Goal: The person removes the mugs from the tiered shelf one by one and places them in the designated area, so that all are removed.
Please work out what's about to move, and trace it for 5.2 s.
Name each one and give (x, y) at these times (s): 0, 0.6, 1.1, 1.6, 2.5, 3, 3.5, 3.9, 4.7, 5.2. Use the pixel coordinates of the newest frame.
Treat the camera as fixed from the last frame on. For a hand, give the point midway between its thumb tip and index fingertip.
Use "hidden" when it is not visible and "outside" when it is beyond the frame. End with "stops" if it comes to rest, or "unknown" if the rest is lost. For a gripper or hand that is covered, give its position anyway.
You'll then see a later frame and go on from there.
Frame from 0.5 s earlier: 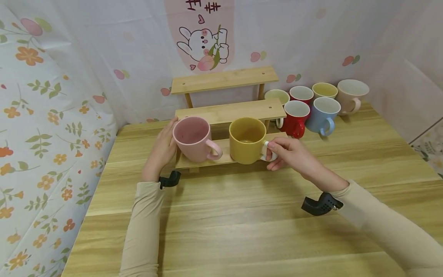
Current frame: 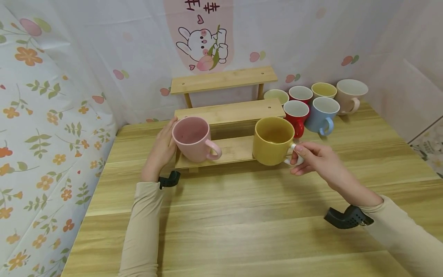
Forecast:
yellow mug with white handle: (273, 142) (320, 139) (317, 140) (316, 136) (314, 130) (316, 131) (313, 132) stops
right hand: (295, 153) (341, 154) (338, 153) (334, 150) (326, 145) (326, 145) (335, 140) (334, 136) (286, 136) (255, 139)

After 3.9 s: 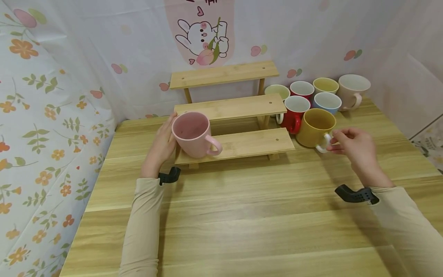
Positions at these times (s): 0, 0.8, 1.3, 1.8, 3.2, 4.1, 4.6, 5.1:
pink mug: (193, 135) (193, 135) (193, 135) (193, 135) (205, 138) (252, 131) (288, 127) (337, 116)
right hand: (335, 132) (287, 132) (256, 135) (227, 137) (228, 147) (275, 141) (316, 138) (366, 130)

